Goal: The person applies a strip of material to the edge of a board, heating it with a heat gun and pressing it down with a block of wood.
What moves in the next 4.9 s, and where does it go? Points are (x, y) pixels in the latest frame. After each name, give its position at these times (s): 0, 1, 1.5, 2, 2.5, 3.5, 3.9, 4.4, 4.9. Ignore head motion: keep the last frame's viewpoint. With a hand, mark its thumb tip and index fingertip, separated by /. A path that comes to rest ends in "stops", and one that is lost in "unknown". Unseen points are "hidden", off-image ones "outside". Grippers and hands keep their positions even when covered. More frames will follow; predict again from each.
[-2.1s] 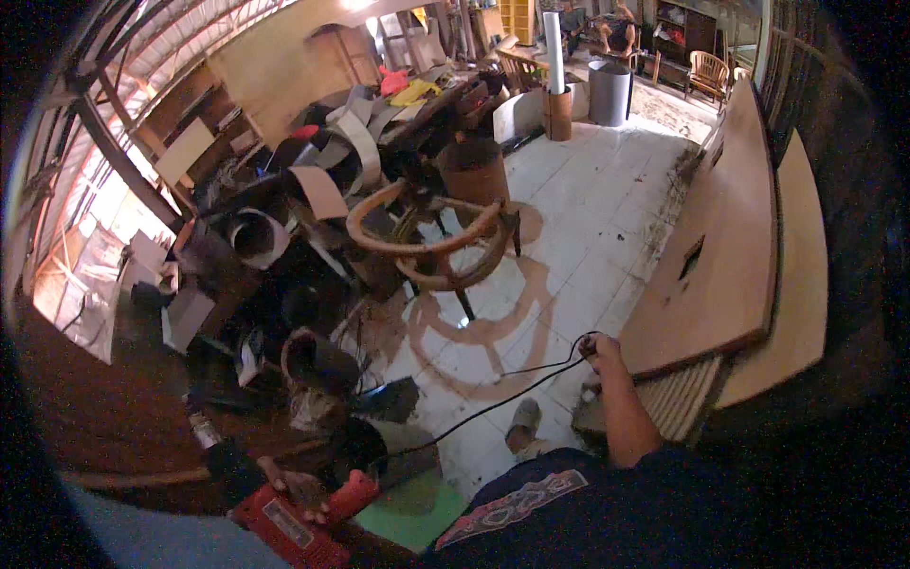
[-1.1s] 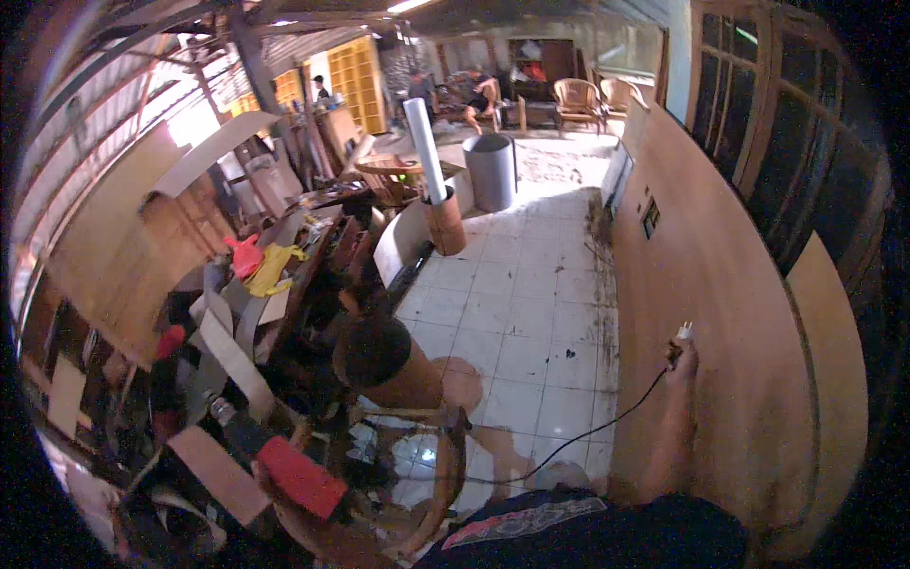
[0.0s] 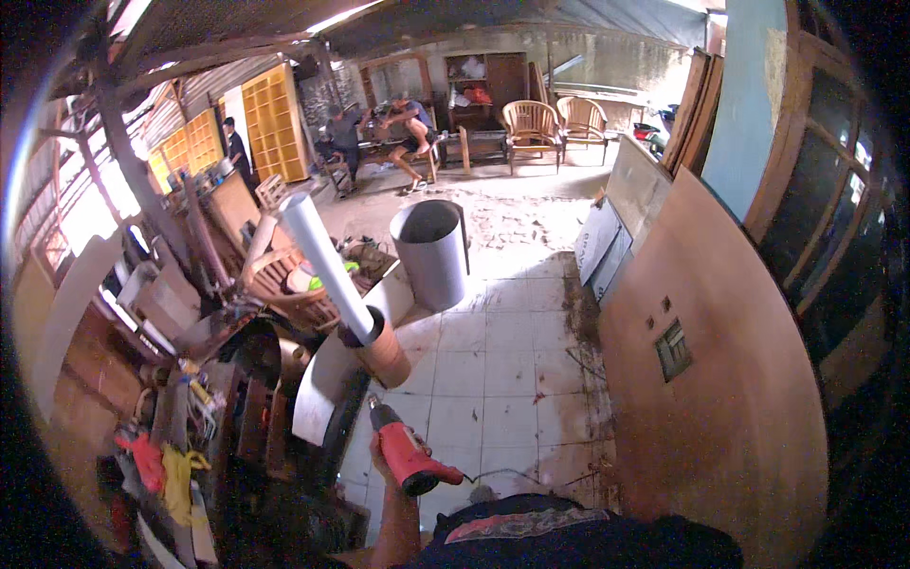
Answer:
red heat gun with power cord: (402, 450) (480, 214) (495, 149) (469, 137) (427, 152) (358, 158) (320, 153) (313, 167) (316, 182)
left hand: (369, 437)/(407, 430) (461, 205)/(487, 205) (485, 140)/(504, 147) (454, 135)/(471, 135) (415, 152)/(424, 148) (350, 160)/(351, 159) (311, 156)/(316, 154) (309, 170)/(308, 167) (316, 213)/(317, 215)
right hand: (587, 462)/(590, 455) (542, 217)/(545, 210) (513, 151)/(515, 144) (482, 134)/(477, 130) (469, 144)/(469, 146) (356, 145)/(357, 147) (335, 148)/(335, 151) (324, 159)/(314, 168) (320, 180)/(319, 182)

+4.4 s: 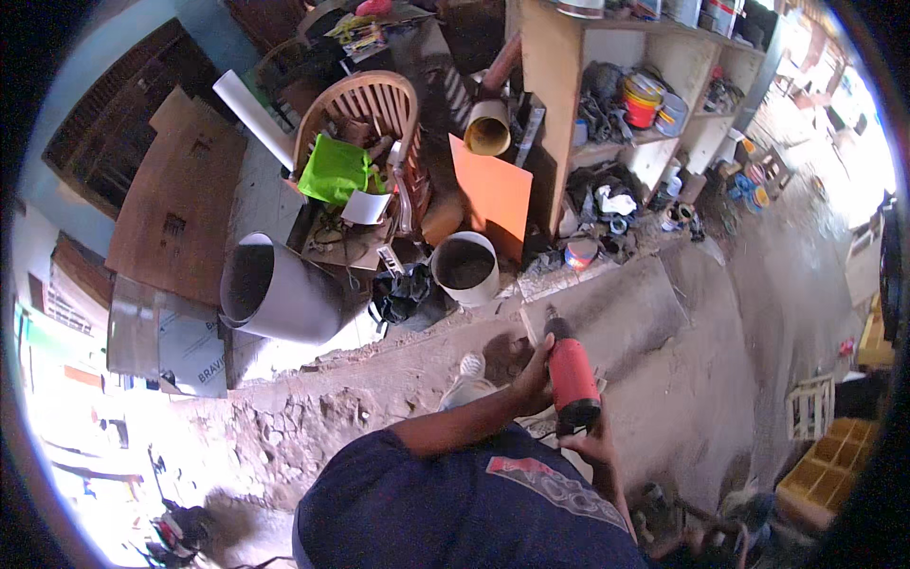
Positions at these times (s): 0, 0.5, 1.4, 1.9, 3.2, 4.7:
red heat gun with power cord: (570, 373) (584, 381) hidden hidden (570, 478) (771, 377)
red and brown cardboard box: (387, 159) (387, 159) (387, 159) (387, 173) (531, 257) (674, 265)
left hand: (549, 337)/(580, 356) (451, 259)/(456, 265) (414, 198)/(414, 195) (388, 190)/(386, 188) (515, 272)/(514, 268) (691, 280)/(681, 280)
right hand: (561, 434)/(591, 393) (569, 391)/(577, 389) (520, 342)/(531, 342) (519, 350)/(531, 348) (559, 478)/(571, 477) (767, 378)/(765, 380)

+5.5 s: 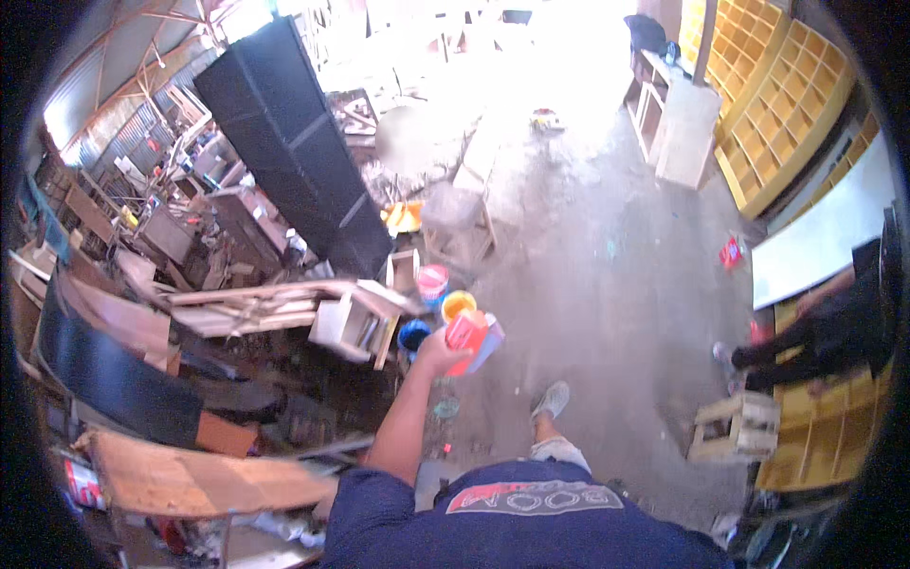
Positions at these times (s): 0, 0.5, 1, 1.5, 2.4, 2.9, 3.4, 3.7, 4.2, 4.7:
red heat gun with power cord: (649, 430) (657, 298) (634, 211) (611, 151) (489, 65) (445, 57) (422, 59) (414, 58) (400, 60) (411, 76)
red and brown cardboard box: (471, 341) (471, 391) (519, 143) (501, 140) (440, 82) (412, 78) (384, 69) (373, 59) stops
left hand: (467, 359)/(456, 340) (485, 379)/(475, 387) (523, 140)/(512, 139) (514, 129)/(500, 134) (452, 74)/(445, 77) (426, 70)/(422, 73) (393, 64)/(391, 64) (381, 56)/(378, 54) (393, 59)/(397, 63) (406, 76)/(407, 81)
right hand: (604, 478)/(605, 476) (646, 311)/(648, 312) (639, 220)/(639, 220) (608, 152)/(608, 153) (492, 66)/(492, 64) (451, 56)/(449, 56) (428, 57)/(427, 58) (419, 57)/(416, 56) (408, 56)/(403, 60) (398, 69)/(395, 73)

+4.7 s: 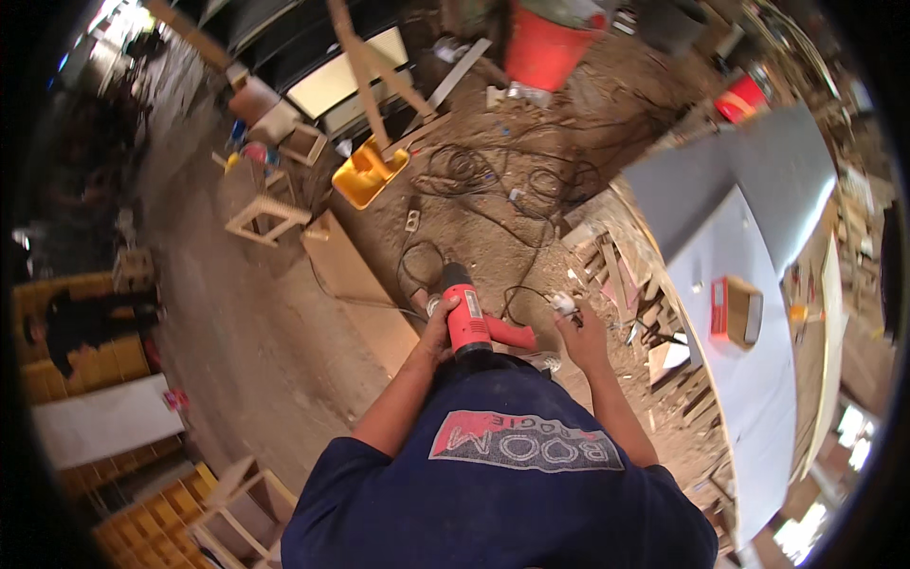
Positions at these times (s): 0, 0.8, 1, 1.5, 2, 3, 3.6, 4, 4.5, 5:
red heat gun with power cord: (466, 319) (373, 260) (398, 253) (404, 243) (397, 247) (387, 240) (403, 208) (718, 372) (726, 558) (734, 533)
left hand: (456, 296)/(478, 303) (384, 275)/(399, 274) (408, 268)/(420, 269) (420, 251)/(424, 257) (412, 251)/(418, 256) (404, 258)/(421, 256) (399, 204)/(430, 209) (522, 341)/(520, 338) (565, 354)/(555, 343) (700, 403)/(698, 397)
right hand: (554, 316)/(569, 307) (431, 207)/(438, 191) (433, 213)/(443, 209) (420, 218)/(434, 214) (420, 222)/(434, 218) (422, 267)/(416, 245) (414, 261)/(430, 237) (643, 374)/(656, 361) (698, 537)/(710, 537) (702, 527)/(701, 530)

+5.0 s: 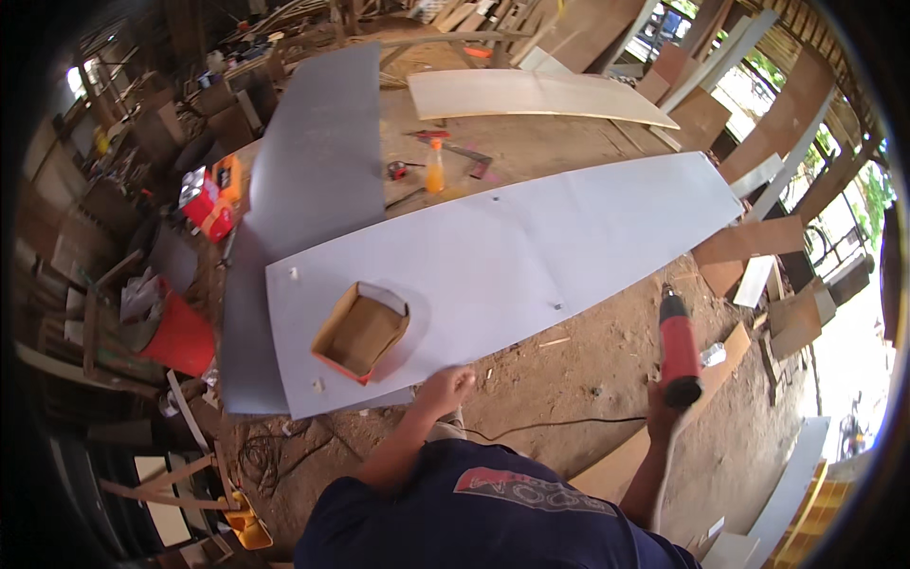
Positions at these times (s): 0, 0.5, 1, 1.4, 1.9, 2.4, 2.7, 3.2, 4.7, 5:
red heat gun with power cord: (678, 350) (612, 269) (587, 237) (594, 231) stops
red and brown cardboard box: (360, 331) (365, 322) (500, 267) (505, 285) (522, 309) (519, 279) (519, 277) (453, 251) (535, 288) (540, 299)
torn white cardboard flap: hidden hidden hidden hidden hidden (558, 252) (598, 245) (527, 285) hidden (505, 271)
left hand: (469, 380)/(467, 375) (414, 316)/(401, 292) (523, 310)/(523, 304) (541, 313)/(540, 301) (517, 279)/(509, 280) (501, 238)/(485, 243) (485, 240)/(473, 246) (419, 248)/(420, 251) (537, 269)/(541, 247) (533, 271)/(533, 269)
right hand: (651, 384)/(659, 378) (613, 299)/(625, 279) (588, 263)/(604, 240) (532, 275)/(534, 270) (545, 278)/(538, 260) (561, 268)/(555, 265) (582, 240)/(576, 238) (552, 284)/(556, 282) (548, 268)/(552, 269) (554, 276)/(552, 276)

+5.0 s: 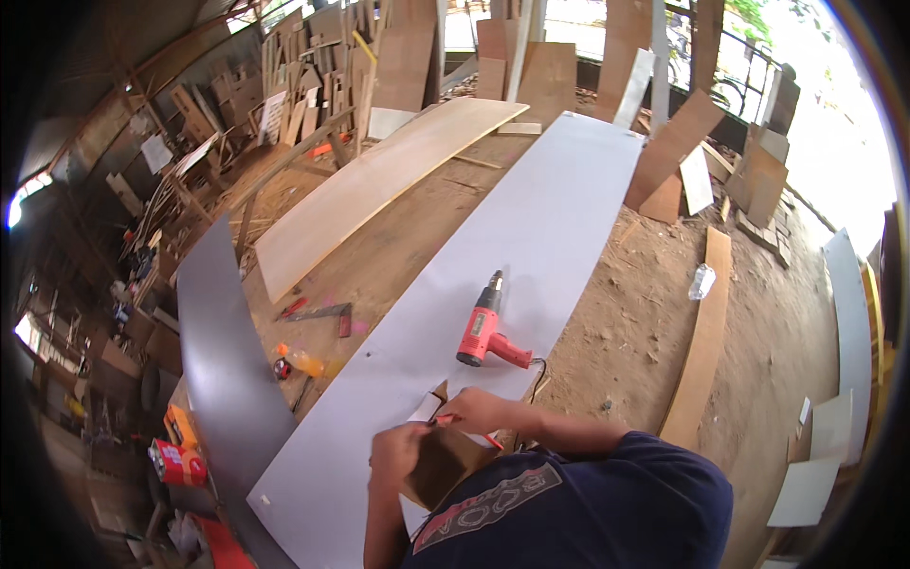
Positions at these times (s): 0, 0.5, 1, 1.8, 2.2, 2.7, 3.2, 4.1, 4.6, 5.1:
red and brown cardboard box: (445, 458) (431, 436) (460, 451) (471, 443) (464, 448) (510, 395) (477, 417) (685, 343) (702, 334) (703, 273)
torn cardboard flap with red edge: hidden hidden hidden hidden (414, 443) (326, 481) (338, 492) (338, 492) (338, 492) hidden
left hand: (425, 435)/(426, 429) (384, 410)/(382, 408) (438, 420)/(438, 391) (440, 410)/(433, 409) (398, 403)/(400, 416) (291, 471)/(303, 469) (411, 417)/(428, 406) (576, 375)/(555, 357) (657, 346)/(644, 337) (696, 265)/(697, 257)
right hand: (448, 427)/(450, 423) (464, 414)/(459, 405) (451, 410)/(456, 404) (458, 423)/(455, 412) (455, 426)/(449, 420) (536, 362)/(533, 359) (507, 378)/(500, 373) (687, 361)/(694, 345) (709, 359)/(714, 334) (728, 265)/(716, 276)

